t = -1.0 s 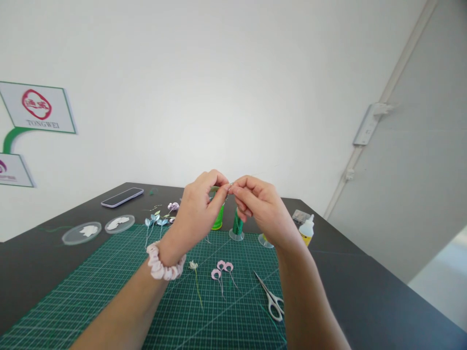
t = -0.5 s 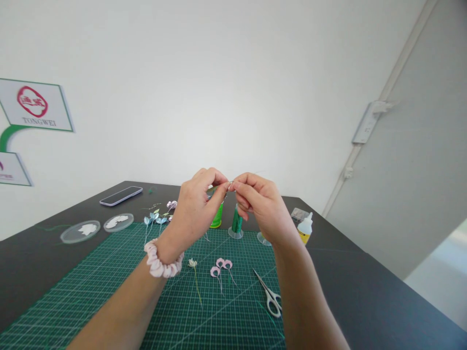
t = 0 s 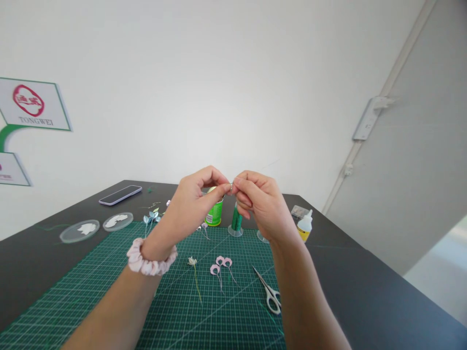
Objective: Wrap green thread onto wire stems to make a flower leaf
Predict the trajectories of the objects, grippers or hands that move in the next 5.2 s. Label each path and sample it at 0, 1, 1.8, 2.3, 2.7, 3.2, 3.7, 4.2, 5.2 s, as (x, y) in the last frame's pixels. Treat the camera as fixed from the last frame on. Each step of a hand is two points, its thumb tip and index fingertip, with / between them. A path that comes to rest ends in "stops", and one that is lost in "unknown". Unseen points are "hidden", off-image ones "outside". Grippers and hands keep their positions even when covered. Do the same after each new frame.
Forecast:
left hand: (230, 186)/(229, 191) (228, 187)/(222, 204) (225, 183)/(226, 193) (223, 183)/(225, 191) (221, 181)/(224, 189) (222, 181)/(225, 187) (223, 181)/(225, 186) (232, 185)/(230, 196) (230, 183)/(228, 200)
right hand: (232, 179)/(236, 194) (227, 184)/(230, 199) (230, 187)/(230, 194) (228, 185)/(227, 192) (228, 182)/(229, 191) (229, 181)/(229, 190) (231, 178)/(230, 190) (233, 181)/(235, 197) (237, 182)/(242, 201)

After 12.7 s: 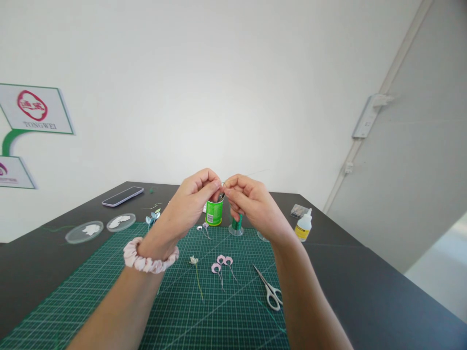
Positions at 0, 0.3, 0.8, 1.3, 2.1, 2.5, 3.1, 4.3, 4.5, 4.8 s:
right hand: (221, 188)/(222, 195) (223, 185)/(226, 194) (225, 176)/(227, 189) (227, 181)/(232, 194) (231, 186)/(230, 195) (224, 186)/(226, 196) (226, 183)/(226, 194) (228, 186)/(232, 200) (231, 183)/(232, 198) (233, 187)/(231, 195)

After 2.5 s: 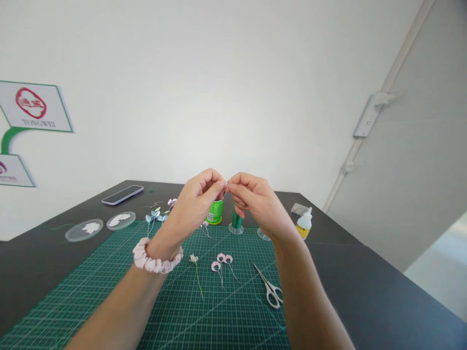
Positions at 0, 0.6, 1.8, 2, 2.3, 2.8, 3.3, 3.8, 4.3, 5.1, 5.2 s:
right hand: (225, 185)/(227, 195) (228, 182)/(228, 192) (230, 184)/(234, 199) (233, 182)/(234, 196) (234, 185)/(233, 193) (230, 182)/(231, 192) (230, 182)/(230, 192) (228, 175)/(233, 192) (229, 182)/(232, 198) (239, 186)/(234, 193) (237, 187)/(234, 192)

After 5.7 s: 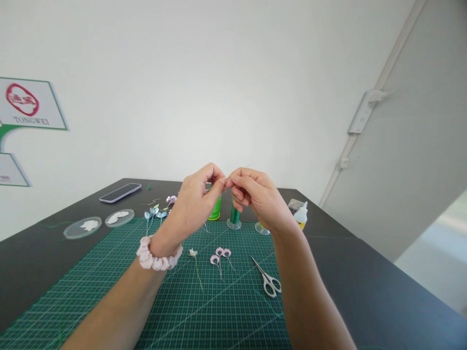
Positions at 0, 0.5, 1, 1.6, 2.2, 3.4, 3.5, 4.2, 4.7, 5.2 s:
left hand: (225, 179)/(225, 188) (223, 180)/(225, 186) (230, 182)/(226, 195) (230, 181)/(226, 192) (224, 180)/(223, 189) (232, 182)/(228, 200) (233, 183)/(227, 201) (232, 182)/(228, 193) (226, 179)/(227, 189) (227, 179)/(227, 189)
right hand: (230, 179)/(229, 189) (227, 174)/(230, 189) (230, 180)/(233, 195) (231, 184)/(232, 193) (229, 182)/(230, 192) (232, 181)/(233, 199) (231, 181)/(233, 199) (234, 183)/(235, 193) (232, 177)/(232, 189) (231, 173)/(234, 189)

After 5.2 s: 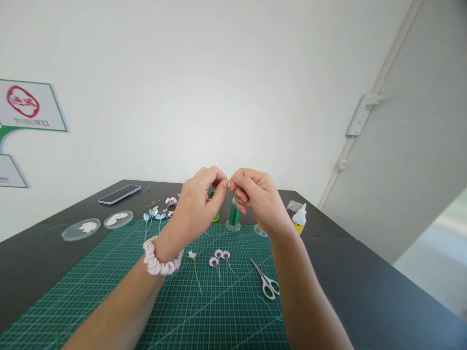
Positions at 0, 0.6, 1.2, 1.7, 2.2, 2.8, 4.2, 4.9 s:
left hand: (227, 182)/(227, 192) (233, 186)/(230, 206) (233, 186)/(228, 199) (228, 182)/(228, 194) (226, 183)/(227, 192) (229, 183)/(228, 201) (228, 183)/(227, 195) (225, 184)/(225, 191)
right hand: (231, 176)/(234, 192) (232, 185)/(238, 204) (233, 182)/(234, 198) (235, 183)/(232, 194) (231, 178)/(232, 192) (232, 185)/(233, 198) (232, 187)/(234, 195) (231, 186)/(232, 194)

